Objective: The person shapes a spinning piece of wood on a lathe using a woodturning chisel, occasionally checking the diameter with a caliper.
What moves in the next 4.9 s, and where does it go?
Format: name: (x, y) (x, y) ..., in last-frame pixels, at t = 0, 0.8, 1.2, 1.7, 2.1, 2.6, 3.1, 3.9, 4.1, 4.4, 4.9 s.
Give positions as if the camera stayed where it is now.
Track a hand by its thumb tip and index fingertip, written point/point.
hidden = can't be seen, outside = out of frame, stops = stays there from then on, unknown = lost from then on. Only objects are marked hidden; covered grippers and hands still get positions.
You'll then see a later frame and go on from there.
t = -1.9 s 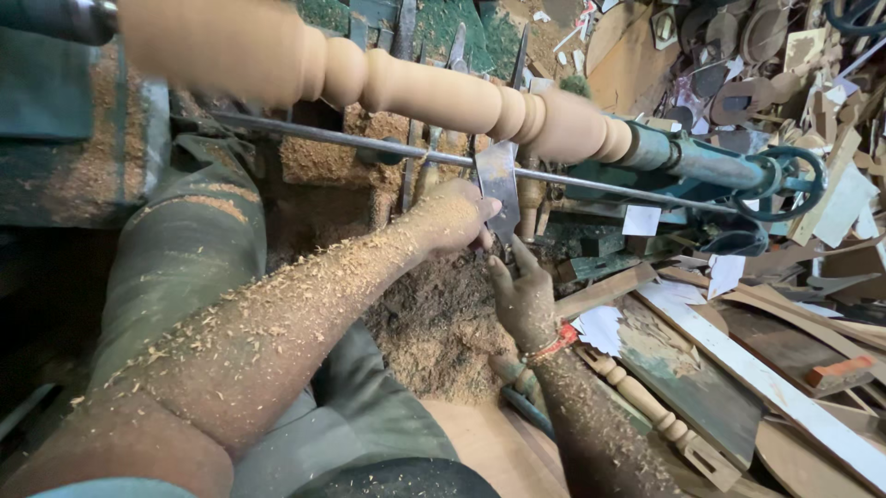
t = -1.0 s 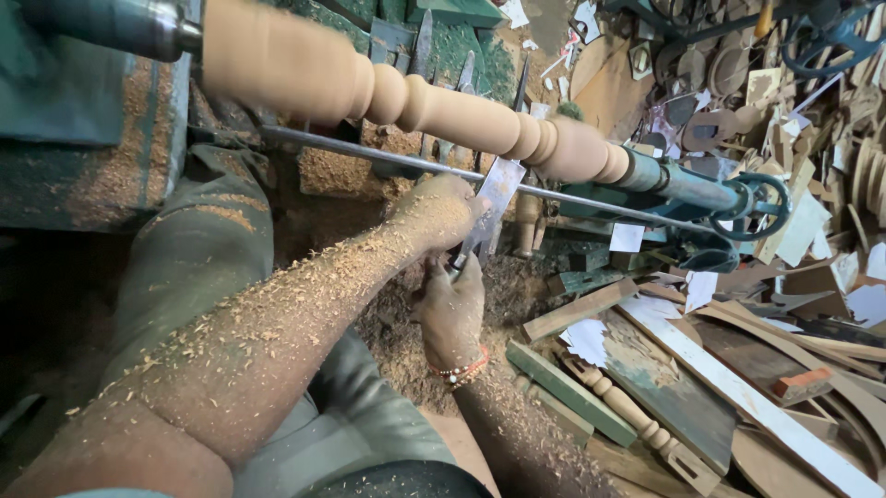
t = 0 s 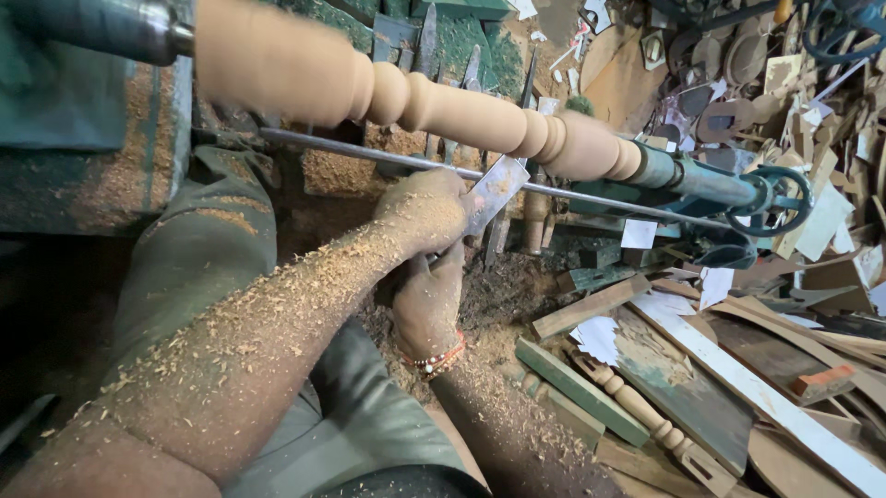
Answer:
wide flat-bladed chisel: (478, 210) (500, 218) (513, 223) (531, 223) (511, 225) (511, 254) (550, 302) (525, 260) (524, 252) (518, 248) (517, 221)
left hand: (480, 204)/(460, 220) (490, 215)/(471, 234) (501, 224)/(482, 250) (516, 225)/(502, 248) (500, 210)/(481, 224) (500, 239)/(475, 247) (485, 268)/(469, 266) (506, 253)/(475, 261) (511, 239)/(478, 257) (508, 232)/(477, 251) (496, 205)/(484, 209)
right hand: (411, 240)/(429, 218) (443, 264)/(451, 261) (475, 278)/(477, 283) (520, 269)/(530, 239) (465, 275)/(490, 245) (458, 320)/(461, 291) (543, 342)/(552, 314) (512, 313)/(529, 280) (512, 309)/(529, 273) (506, 306)/(522, 271) (521, 272)/(531, 237)

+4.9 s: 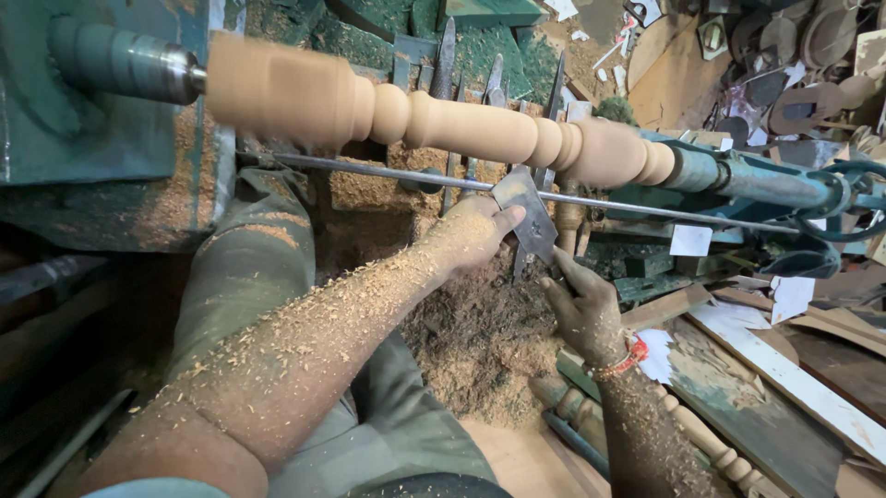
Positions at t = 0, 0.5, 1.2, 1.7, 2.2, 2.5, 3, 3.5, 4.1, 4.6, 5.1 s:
wide flat-bladed chisel: (534, 230) (519, 229) (488, 224) (482, 216) (509, 238) (510, 195) stops
metal spring caliper: hidden hidden hidden hidden hidden hidden hidden hidden (591, 268) (534, 135) (526, 134)
left hand: (518, 213)/(508, 217) (514, 204)/(511, 203) (489, 191)/(486, 208) (482, 187)/(475, 206) (497, 249)/(461, 251) (499, 256)/(467, 246) (508, 261)/(475, 265) (506, 264)/(476, 250) (461, 282)/(466, 235) (447, 283)/(469, 217) (451, 277)/(465, 231)
right hand: (545, 282)/(557, 245) (517, 278)/(523, 254) (458, 270)/(492, 254) (446, 267)/(464, 243) (499, 279)/(498, 287) (495, 220)/(500, 214) (596, 219)/(603, 218) (615, 203)/(604, 205) (653, 298)/(638, 281) (613, 176)/(603, 158) (601, 166)/(593, 152)

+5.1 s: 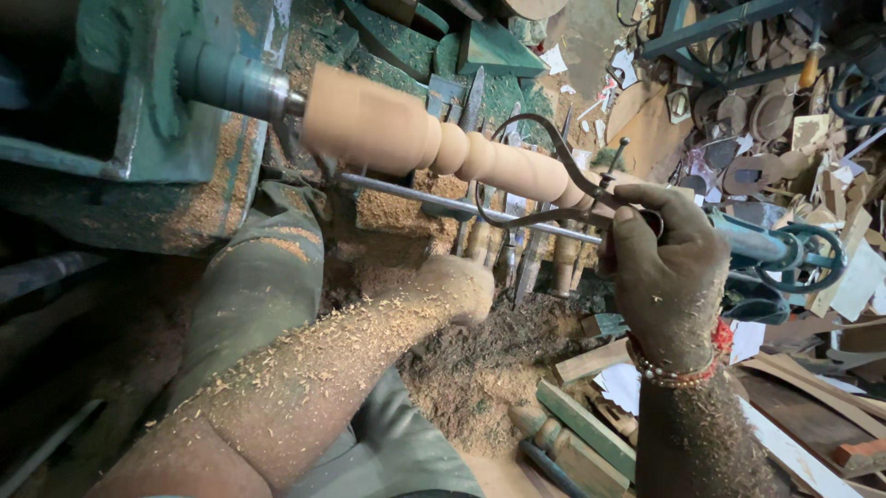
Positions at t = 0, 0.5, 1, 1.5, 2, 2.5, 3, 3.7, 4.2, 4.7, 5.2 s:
metal spring caliper: (556, 176) (554, 176) (554, 176) (556, 175) (556, 174) (596, 302) (601, 262) hidden hidden hidden (591, 271)
long narrow steel chisel: (543, 209) (543, 209) (543, 209) (543, 209) (543, 209) (543, 209) (543, 209) (544, 204) (546, 204) (561, 243) (509, 372)
left hand: (461, 301)/(473, 258) (460, 296)/(480, 255) (459, 293)/(485, 242) (462, 303)/(468, 282) (460, 307)/(460, 298) (460, 309)/(460, 279) (455, 312)/(455, 287) (455, 313)/(454, 298) (454, 313)/(451, 302) (455, 310)/(447, 293) (498, 272)/(476, 258)
right hand: (624, 209)/(616, 196) (621, 209)/(612, 198) (621, 208)/(611, 198) (637, 206)/(626, 198) (632, 206)/(622, 200) (656, 322)/(639, 311) (605, 266)/(602, 260) (522, 266)/(529, 261) (513, 285)/(535, 255) (547, 299)/(541, 304) (508, 444)/(501, 433)

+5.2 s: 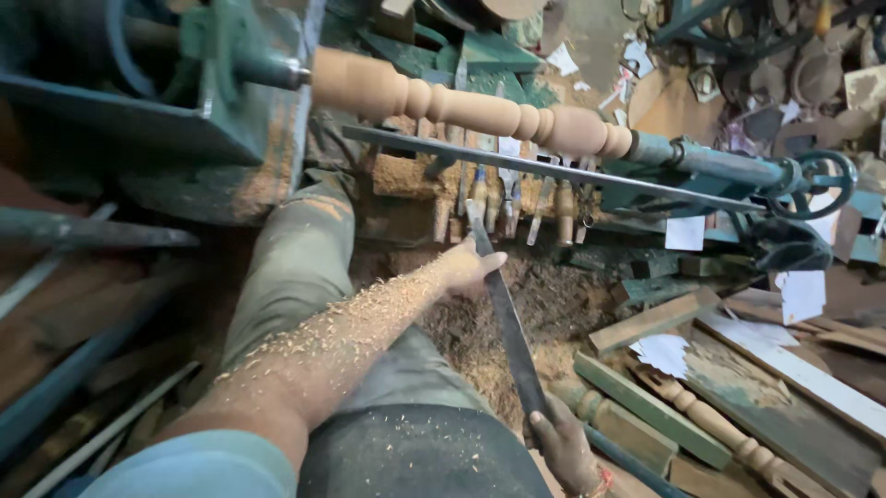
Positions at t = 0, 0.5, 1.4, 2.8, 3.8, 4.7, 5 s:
long narrow steel chisel: (508, 321) (479, 324) (461, 313) (456, 310) (474, 303) (479, 299) (451, 301)
left hand: (502, 257)/(486, 254) (472, 221)/(481, 228) (458, 205)/(469, 210) (463, 188)/(451, 200) (459, 188)/(450, 199) (456, 187)/(445, 199) (454, 182)/(446, 200)
right hand: (532, 415)/(526, 407) (471, 397)/(465, 393) (440, 398)/(440, 382) (436, 378)/(436, 385) (471, 371)/(467, 380) (490, 367)/(487, 373) (435, 373)/(433, 384)

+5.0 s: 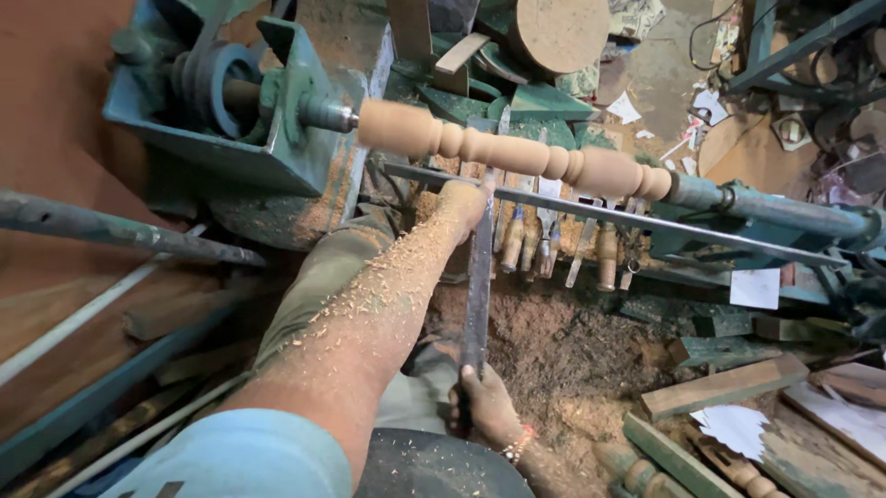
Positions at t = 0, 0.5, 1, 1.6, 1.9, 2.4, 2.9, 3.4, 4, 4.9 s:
long narrow steel chisel: (479, 288) (490, 288) (510, 283) (482, 290) (474, 291) (492, 286) (520, 278) (485, 293) (480, 289) (502, 284)
right hand: (465, 367)/(463, 378) (485, 365)/(482, 381) (525, 358)/(524, 369) (476, 364)/(469, 372) (462, 363)/(452, 367) (492, 361)/(491, 376) (545, 349)/(542, 359) (476, 368)/(472, 377) (469, 360)/(466, 373) (510, 354)/(510, 367)

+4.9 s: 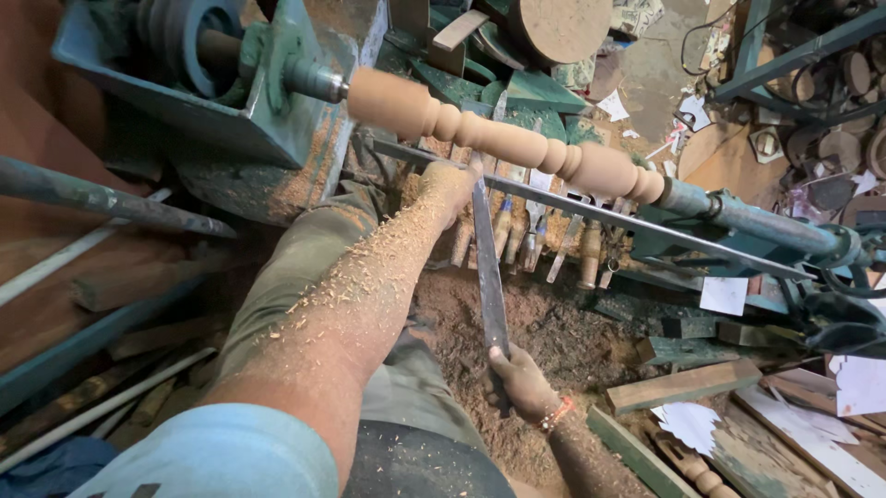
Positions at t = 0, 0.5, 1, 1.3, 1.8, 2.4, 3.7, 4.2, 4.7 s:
long narrow steel chisel: (489, 277) (514, 269) (454, 286) (451, 285) (450, 281) (470, 280) (465, 281) (460, 283) (476, 280)
left hand: (482, 157)/(466, 173) (476, 162)/(471, 170) (487, 174)/(477, 180) (487, 171)/(472, 180) (485, 171)/(476, 180) (482, 163)/(472, 175) (488, 178)/(489, 190) (487, 178)/(482, 184) (482, 177)/(477, 179)
right hand: (493, 348)/(491, 362) (537, 337)/(538, 352) (434, 357)/(419, 348) (428, 354)/(415, 346) (427, 349)/(414, 349) (461, 351)/(459, 369) (448, 356)/(436, 359) (441, 353)/(426, 357) (468, 355)/(468, 369)

